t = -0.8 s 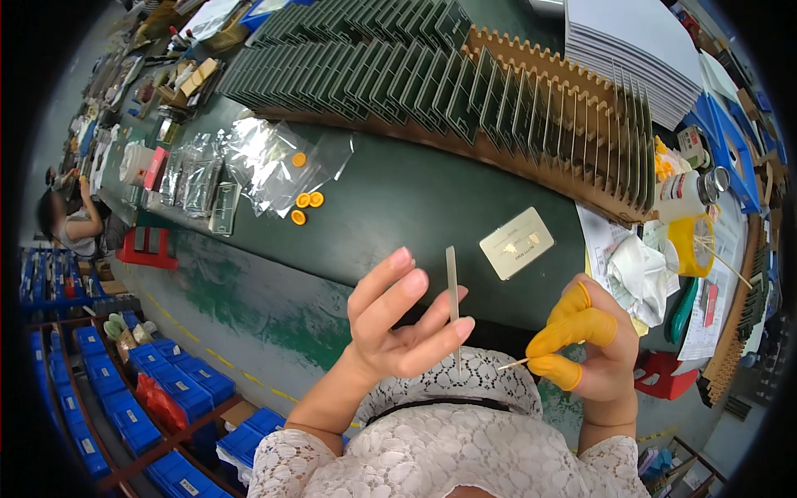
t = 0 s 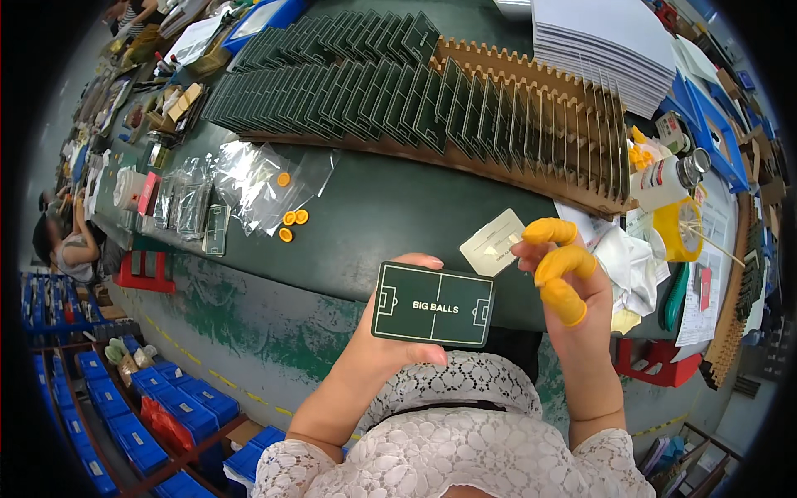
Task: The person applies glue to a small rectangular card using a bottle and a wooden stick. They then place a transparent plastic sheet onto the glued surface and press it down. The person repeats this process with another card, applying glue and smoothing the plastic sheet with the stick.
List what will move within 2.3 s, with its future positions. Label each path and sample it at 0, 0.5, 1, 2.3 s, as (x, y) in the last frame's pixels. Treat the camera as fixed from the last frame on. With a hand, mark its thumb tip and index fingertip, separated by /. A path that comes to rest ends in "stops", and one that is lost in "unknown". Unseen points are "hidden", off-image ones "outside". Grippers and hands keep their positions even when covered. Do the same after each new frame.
green soccer-field card: (433, 305) (449, 316) (456, 310) (471, 274)
thin wooden stick: (511, 253) (499, 259) (492, 271) (467, 332)
left hand: (449, 366)/(426, 256) (463, 379)/(448, 276) (475, 368)/(454, 261) (449, 296)/(446, 293)
right hand: (535, 291)/(536, 273) (500, 277)/(512, 256) (491, 289)/(505, 267) (470, 354)/(482, 330)

